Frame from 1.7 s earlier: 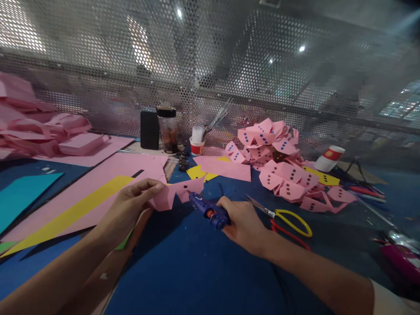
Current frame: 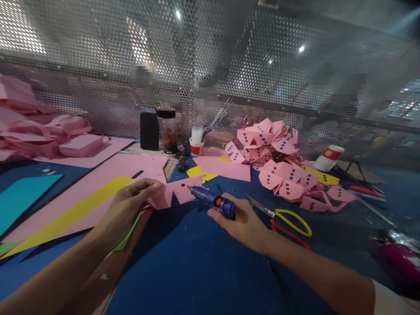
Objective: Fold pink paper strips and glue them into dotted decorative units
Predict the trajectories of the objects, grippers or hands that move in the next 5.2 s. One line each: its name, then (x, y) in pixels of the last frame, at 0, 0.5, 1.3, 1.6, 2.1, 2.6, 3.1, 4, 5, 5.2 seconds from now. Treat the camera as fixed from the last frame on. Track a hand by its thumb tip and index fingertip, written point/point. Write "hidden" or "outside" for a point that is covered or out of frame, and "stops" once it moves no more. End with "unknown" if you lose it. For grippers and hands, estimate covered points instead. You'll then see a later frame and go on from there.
blue hot glue gun: (215, 201) (218, 199) (226, 187) (229, 182) (226, 184) (224, 184) (223, 184) (223, 184) (230, 179) (222, 190)
left hand: (161, 186)/(161, 188) (162, 186)/(161, 189) (157, 182)/(156, 185) (155, 180)/(153, 183) (156, 182)/(156, 184) stops
right hand: (211, 212)/(223, 216) (211, 211)/(221, 216) (218, 199)/(226, 209) (222, 192)/(230, 204) (223, 193)/(227, 199) (221, 193)/(225, 197) (219, 193)/(223, 196) (219, 192)/(223, 196) (221, 193)/(225, 204) (214, 205)/(218, 212)

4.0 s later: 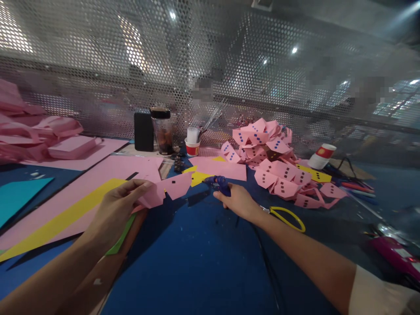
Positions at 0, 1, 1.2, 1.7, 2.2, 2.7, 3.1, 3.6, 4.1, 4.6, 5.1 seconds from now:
blue hot glue gun: (219, 184) (225, 179) (217, 190) (209, 201) (208, 205) (206, 206) (205, 207) stops
right hand: (215, 192)/(219, 196) (217, 193)/(221, 203) (209, 205)/(214, 212) (204, 216)/(215, 219) (205, 218)/(215, 218) (210, 220)/(213, 215) (212, 220)/(212, 213) stops

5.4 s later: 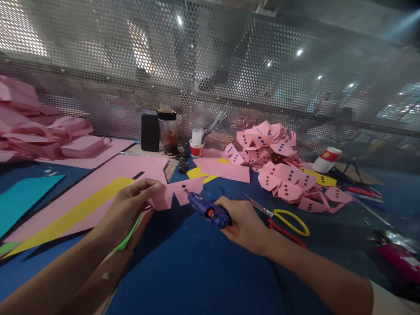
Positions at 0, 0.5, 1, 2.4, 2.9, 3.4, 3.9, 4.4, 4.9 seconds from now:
blue hot glue gun: (208, 210) (208, 212) (209, 211) (210, 209) (221, 194) (227, 184) (229, 175) (233, 174) (236, 173)
right hand: (217, 222)/(215, 214) (216, 222)/(215, 215) (217, 222)/(215, 215) (217, 221)/(216, 213) (215, 203)/(223, 206) (220, 193)/(226, 202) (223, 184)/(227, 199) (227, 183)/(230, 197) (228, 182)/(230, 193)

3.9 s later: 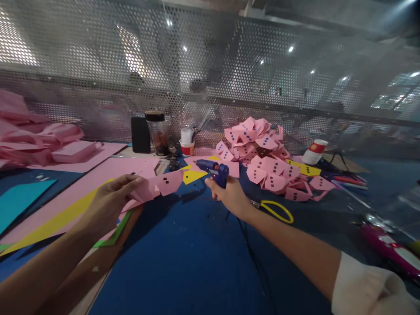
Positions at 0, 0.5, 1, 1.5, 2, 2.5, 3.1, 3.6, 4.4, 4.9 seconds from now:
blue hot glue gun: (214, 170) (218, 168) (221, 168) (221, 169) (230, 184) (226, 202) (207, 219) stops
notched pink paper strip: (155, 186) (156, 186) (157, 187) (160, 188) (159, 188) (162, 190) (171, 198) stops
left hand: (145, 179)/(144, 183) (147, 181)/(146, 184) (146, 181)/(145, 183) (149, 185)/(147, 187) (148, 185)/(148, 187) (151, 185)/(151, 189) (160, 192)/(160, 200) stops
right hand: (208, 179)/(213, 193) (211, 177)/(216, 191) (213, 176)/(216, 188) (214, 176)/(219, 190) (221, 195)/(226, 205) (221, 210)/(228, 217) (212, 230)/(211, 226) (212, 230)/(213, 226) stops

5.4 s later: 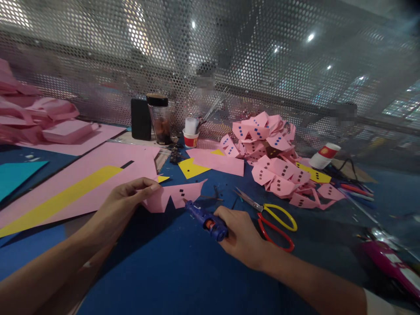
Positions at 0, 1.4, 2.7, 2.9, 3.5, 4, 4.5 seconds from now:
blue hot glue gun: (207, 221) (208, 222) (207, 221) (210, 221) (237, 199) (237, 223) (234, 224)
left hand: (158, 188)/(158, 196) (159, 186)/(158, 195) (159, 186)/(157, 193) (158, 185)/(156, 194) (157, 184)/(155, 190) stops
right hand: (216, 230)/(217, 227) (218, 230)/(219, 228) (218, 231)/(219, 228) (217, 233)/(220, 230) (228, 214)/(231, 216) (235, 238)/(248, 242) (233, 236)/(245, 241)

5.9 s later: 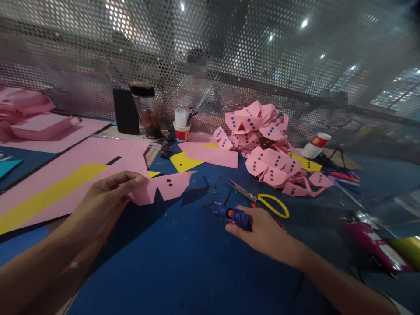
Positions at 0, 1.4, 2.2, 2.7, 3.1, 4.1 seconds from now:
blue hot glue gun: (230, 214) (206, 207) (207, 211) stops
right hand: (229, 226)/(242, 230) (206, 218)/(211, 217) (214, 222)/(211, 218) stops

